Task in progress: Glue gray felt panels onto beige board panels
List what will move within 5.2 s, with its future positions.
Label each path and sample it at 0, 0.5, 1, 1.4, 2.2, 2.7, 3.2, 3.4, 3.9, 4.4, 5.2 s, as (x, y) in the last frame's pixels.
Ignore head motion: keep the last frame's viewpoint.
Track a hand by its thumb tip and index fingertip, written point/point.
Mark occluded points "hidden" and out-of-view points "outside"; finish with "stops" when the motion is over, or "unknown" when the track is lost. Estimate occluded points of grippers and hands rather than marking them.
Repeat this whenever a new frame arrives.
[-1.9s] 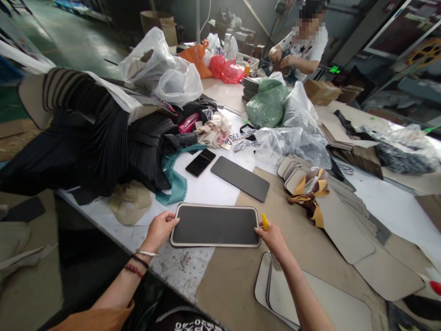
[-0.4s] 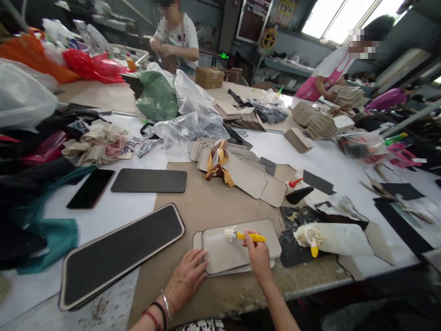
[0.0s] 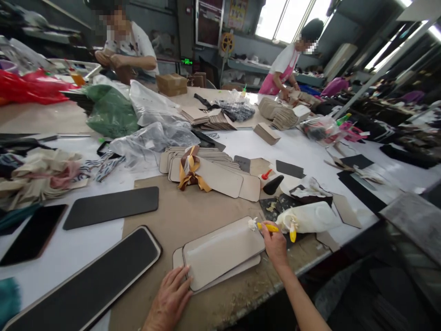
yellow-handled glue brush: (263, 226) (222, 281) (205, 285) (225, 262) (220, 242) (255, 239) (240, 234) (227, 255) (240, 266) (197, 285) (254, 250)
left hand: (189, 290)/(193, 280) (189, 290)/(193, 280) (183, 289)/(188, 280) (185, 292)/(188, 281) (185, 290)/(189, 280) (186, 290)/(189, 279) (187, 293)/(189, 279) (187, 293)/(190, 278) (181, 297)/(185, 284) (177, 300)/(183, 286) (177, 299)/(182, 287)
right hand: (264, 225)/(262, 226) (221, 287)/(216, 283) (208, 284)/(205, 281) (222, 265)/(223, 261) (222, 240)/(220, 240) (253, 242)/(250, 239) (239, 236)/(235, 234) (231, 256)/(226, 251) (243, 269)/(236, 261) (196, 289)/(190, 286) (249, 253)/(251, 248)

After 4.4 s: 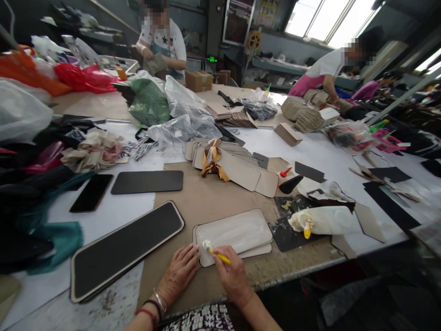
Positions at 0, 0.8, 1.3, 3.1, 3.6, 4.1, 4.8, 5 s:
yellow-handled glue brush: (216, 253) (268, 237) (253, 229) hidden hidden (194, 211) (268, 260) (276, 262)
gray felt panel: (147, 181) (147, 181) (147, 181) hidden hidden (138, 195) (219, 244) (224, 257)
right hand: (216, 256)/(211, 253) (264, 237)/(265, 235) (254, 229)/(253, 229) unknown

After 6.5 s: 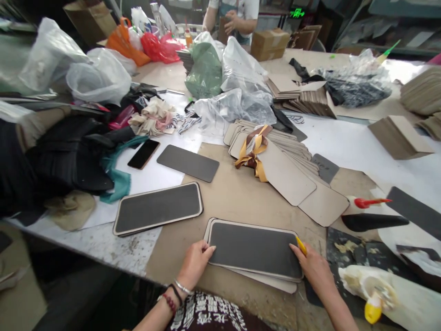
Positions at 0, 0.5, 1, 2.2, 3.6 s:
yellow-handled glue brush: (302, 246) (301, 245) (309, 253) (297, 267) (298, 276)
beige board panel: (254, 249) (254, 249) (254, 249) (235, 256) (236, 249)
gray felt panel: (254, 250) (251, 250) (252, 249) (237, 248) (238, 247)
left hand: (215, 246)/(208, 256) (217, 248)/(208, 258) (216, 248)/(209, 251) (199, 239)/(194, 240) (201, 237)/(195, 239)
right hand: (294, 246)/(297, 251) (294, 244)/(296, 249) (303, 252)/(301, 251) (286, 267)/(289, 271) (282, 270)/(286, 277)

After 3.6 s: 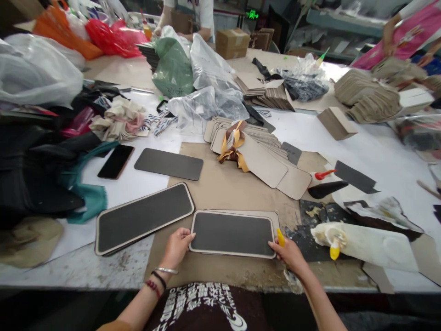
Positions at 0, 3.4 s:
yellow-handled glue brush: (283, 243) (194, 194)
beige board panel: (232, 234) (131, 218)
gray felt panel: (232, 234) (139, 216)
left hand: (197, 233)/(191, 237) (88, 231)/(90, 243)
right hand: (270, 242)/(274, 247) (185, 198)/(193, 201)

